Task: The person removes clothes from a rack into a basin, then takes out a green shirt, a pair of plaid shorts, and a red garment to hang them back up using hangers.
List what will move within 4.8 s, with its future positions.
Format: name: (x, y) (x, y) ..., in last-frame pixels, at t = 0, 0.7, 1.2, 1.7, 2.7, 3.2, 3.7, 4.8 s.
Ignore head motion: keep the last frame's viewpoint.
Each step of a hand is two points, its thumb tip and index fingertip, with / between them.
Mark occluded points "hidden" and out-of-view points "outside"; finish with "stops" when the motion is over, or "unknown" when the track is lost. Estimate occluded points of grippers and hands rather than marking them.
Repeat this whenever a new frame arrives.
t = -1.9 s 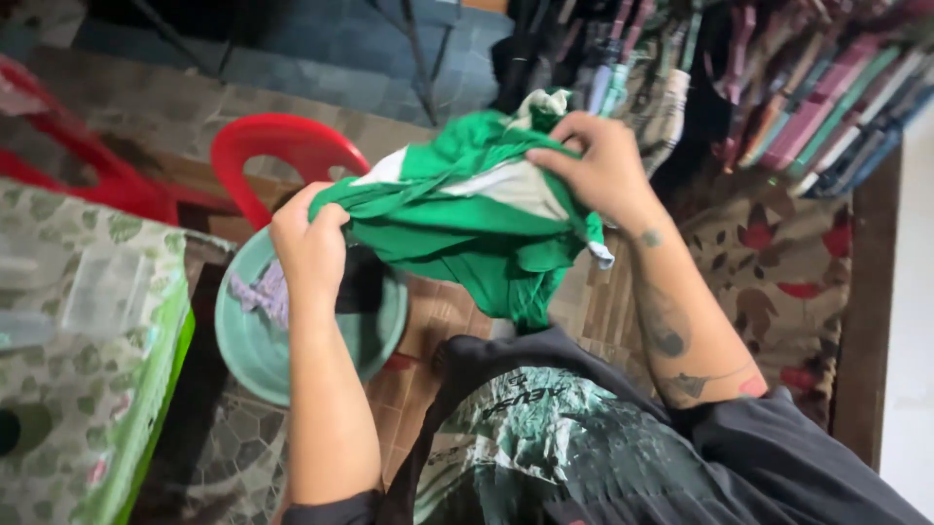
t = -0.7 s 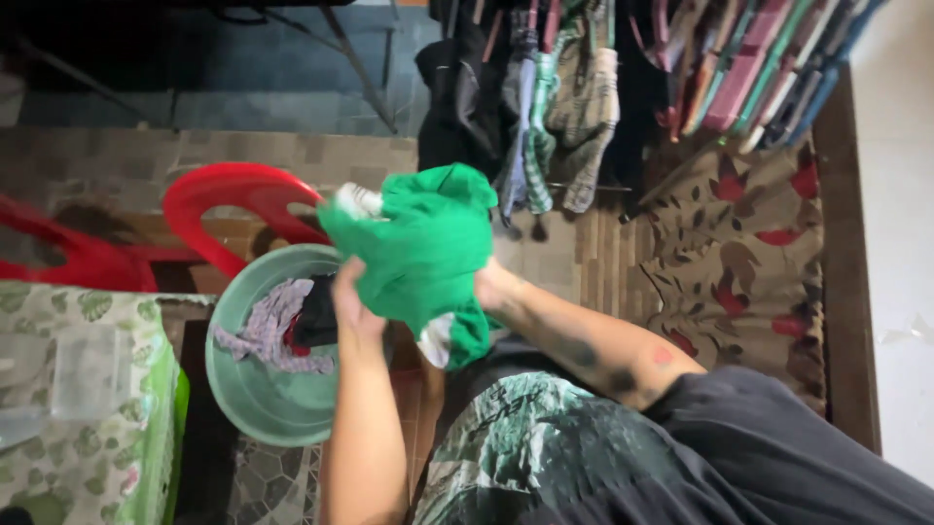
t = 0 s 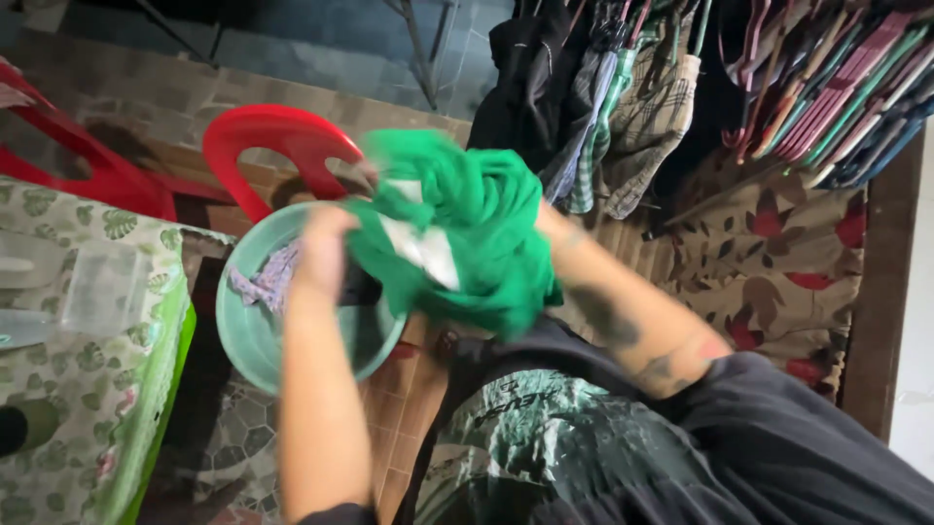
green and white shirt: (455, 233) (394, 217) (403, 182) (486, 251) (477, 233) (483, 218) (517, 202) (491, 227)
left hand: (308, 209)/(342, 203) (328, 266)/(305, 240) (411, 250)/(398, 244) (423, 253)/(424, 218) (433, 238)/(450, 223) (460, 245)/(482, 217) (449, 263)/(437, 244) (483, 271)/(504, 202)
right hand: (475, 201)/(461, 188) (513, 165)/(517, 160) (506, 191)/(518, 182) (475, 191)/(477, 187) (528, 230)/(510, 216) (551, 231)/(553, 199) (591, 136)/(601, 117) (495, 243)/(485, 220)

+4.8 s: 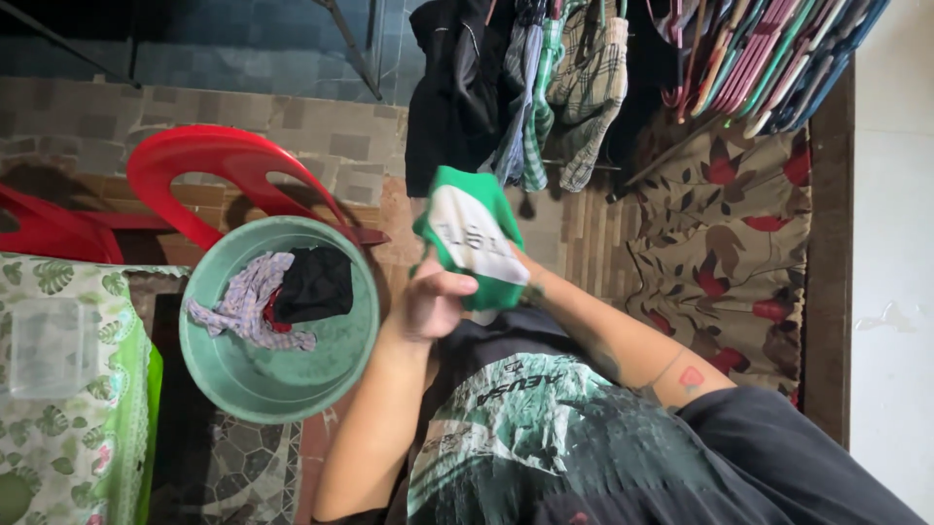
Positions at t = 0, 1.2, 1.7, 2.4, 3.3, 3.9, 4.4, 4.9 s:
green and white shirt: (470, 236) (439, 232) (475, 256) (474, 250) (441, 236) (366, 267) (411, 245) (409, 233)
left hand: (464, 287)/(480, 212) (453, 255)/(444, 209) (448, 248)/(462, 236) (409, 258)/(447, 239) (418, 241)/(453, 237) (302, 208)/(349, 189) (311, 242)/(323, 223) (318, 256)/(307, 253)
right hand: (477, 249)/(465, 227) (504, 245)/(501, 212) (498, 208)/(476, 212) (502, 214)/(492, 199) (488, 187)/(435, 196) (488, 226)/(466, 220) (507, 264)/(508, 256) (493, 216)/(513, 205)

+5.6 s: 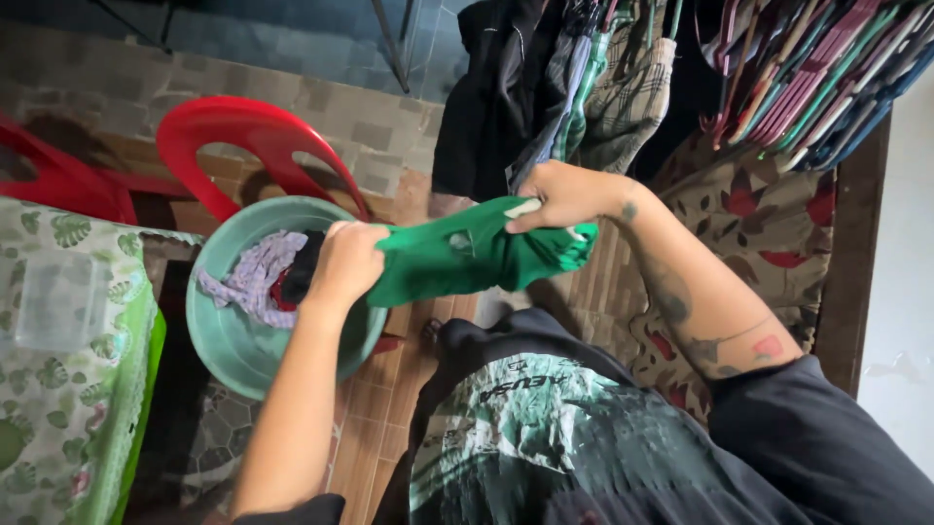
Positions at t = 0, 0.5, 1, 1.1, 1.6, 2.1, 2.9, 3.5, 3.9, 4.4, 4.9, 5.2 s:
green and white shirt: (470, 252) (500, 263) (491, 245) (488, 247) (484, 195) (540, 148) (473, 225) (447, 234) (497, 200) (494, 204) (568, 214) (605, 188)
left hand: (381, 253)/(392, 244) (498, 275)/(513, 226) (499, 284)/(507, 252) (492, 287)/(501, 251) (426, 231)/(432, 196) (461, 273)/(448, 242) (463, 216)/(478, 193) (454, 251)/(447, 197) (399, 215)/(411, 194) (512, 238)/(523, 224) (480, 235)/(461, 251) (470, 234)/(467, 233)
right hand: (515, 233)/(535, 226) (458, 198)/(473, 179) (468, 248)/(453, 242) (466, 255)/(450, 243) (625, 114)/(625, 95) (616, 58)/(625, 59) (528, 190)/(523, 177) (459, 239)/(437, 227) (629, 147)/(642, 127) (524, 222)/(511, 193) (670, 120)/(664, 105) (726, 103)/(718, 91)

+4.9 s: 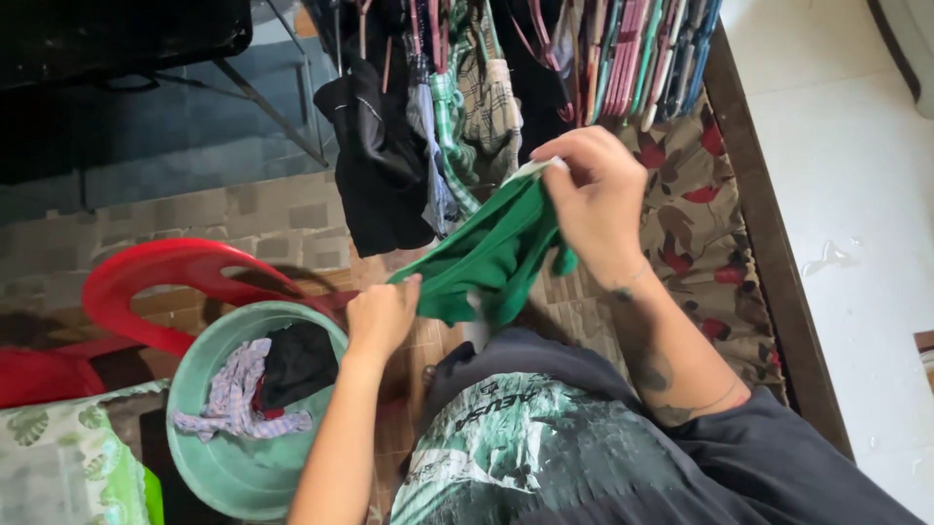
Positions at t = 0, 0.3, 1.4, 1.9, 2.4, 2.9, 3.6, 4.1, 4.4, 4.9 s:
green and white shirt: (489, 255) (517, 227) (402, 266) (423, 275) (366, 280) (307, 308) (346, 298) (389, 315) (358, 325) (339, 349)
dusty pink plastic hanger: hidden hidden (640, 69) (609, 72) (512, 212) (408, 324) (444, 340) (418, 340) (425, 319) (366, 308)
left hand: (416, 282)/(401, 299) (401, 286)/(399, 285) (367, 269)/(374, 251) (364, 272)/(373, 263) (324, 270)/(329, 244) (265, 306)/(258, 270) (423, 360)/(434, 333) (367, 345)/(357, 311) (335, 333)/(318, 324) (281, 332)/(268, 323)
right hand: (553, 164)/(543, 153) (604, 140)/(594, 132) (591, 73)/(610, 56) (607, 74)/(617, 71) (595, 298)/(589, 284) (483, 375)/(473, 357) (421, 330)/(411, 309) (452, 359)/(419, 322) (464, 324)/(443, 295) (443, 303)/(441, 281)

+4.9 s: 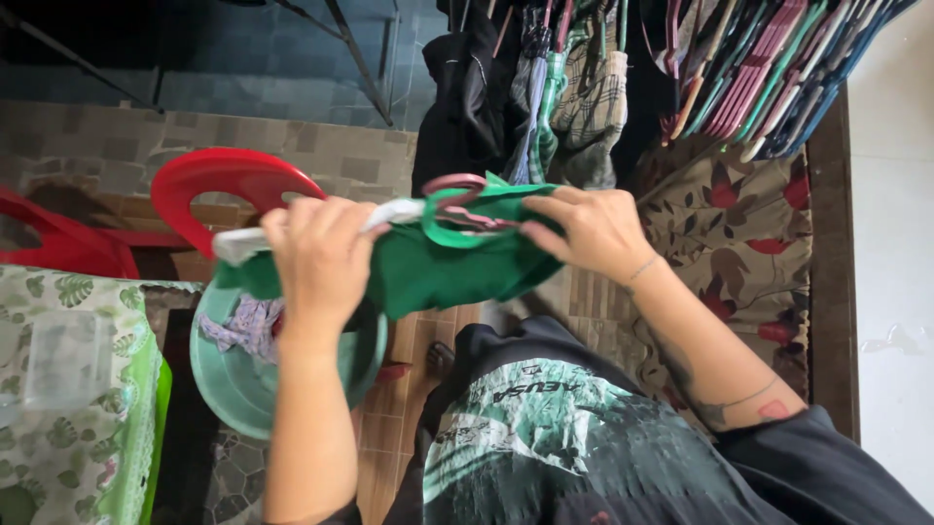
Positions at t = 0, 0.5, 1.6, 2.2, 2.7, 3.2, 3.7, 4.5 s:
green and white shirt: (430, 255) (450, 252) (608, 267) (695, 265) (701, 231) (669, 211) (670, 201) (657, 128)
dusty pink plastic hanger: (464, 216) (486, 210) (639, 239) (724, 254) (741, 218) (687, 144) (703, 109) (687, 28)
left hand: (385, 227)/(376, 215) (322, 223)/(324, 225) (590, 226)/(588, 223) (684, 32)/outside (676, 19)/(672, 1) (604, 112)/(596, 115) outside (566, 59)/(571, 47)
right hand: (529, 229)/(528, 209) (565, 206)/(553, 199) (664, 260)/(662, 245) (755, 286)/(757, 281) (747, 265)/(744, 262) (691, 195)/(694, 178) (692, 178)/(703, 136) (659, 117)/(674, 65)

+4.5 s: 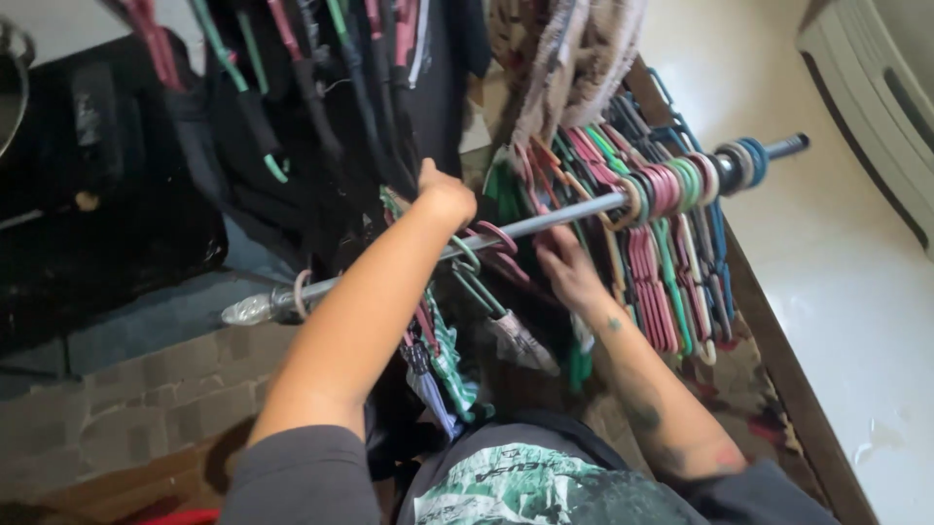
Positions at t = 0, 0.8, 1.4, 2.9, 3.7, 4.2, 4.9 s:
green and white shirt: (540, 262) (513, 220) (496, 106) hidden hidden hidden hidden
dusty pink plastic hanger: (537, 190) (540, 183) (537, 36) hidden hidden hidden hidden
lavender plaid shorts: outside outside outside outside outside outside (255, 524)
left hand: (457, 220)/(461, 209) (478, 246)/(485, 229) (503, 231)/(504, 214) (225, 479)/(233, 469) outside outside outside
right hand: (538, 255)/(538, 214) (548, 236)/(545, 202) (514, 107)/(550, 41) (282, 411)/(291, 399) (308, 514)/(314, 511) (322, 513)/(330, 511) (223, 521)/(208, 500)

